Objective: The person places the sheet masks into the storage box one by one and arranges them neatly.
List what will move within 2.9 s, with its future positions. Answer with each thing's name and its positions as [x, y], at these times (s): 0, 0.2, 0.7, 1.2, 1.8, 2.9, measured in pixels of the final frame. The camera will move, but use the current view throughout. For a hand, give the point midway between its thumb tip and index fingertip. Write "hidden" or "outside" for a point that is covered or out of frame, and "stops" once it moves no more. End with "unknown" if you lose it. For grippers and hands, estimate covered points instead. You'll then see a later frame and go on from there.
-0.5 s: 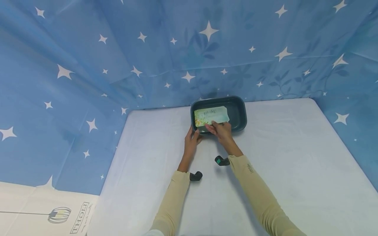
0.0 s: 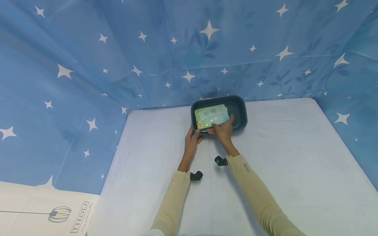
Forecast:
right hand: [224, 119] [222, 121] [224, 122] [225, 123] [230, 123] [236, 124]

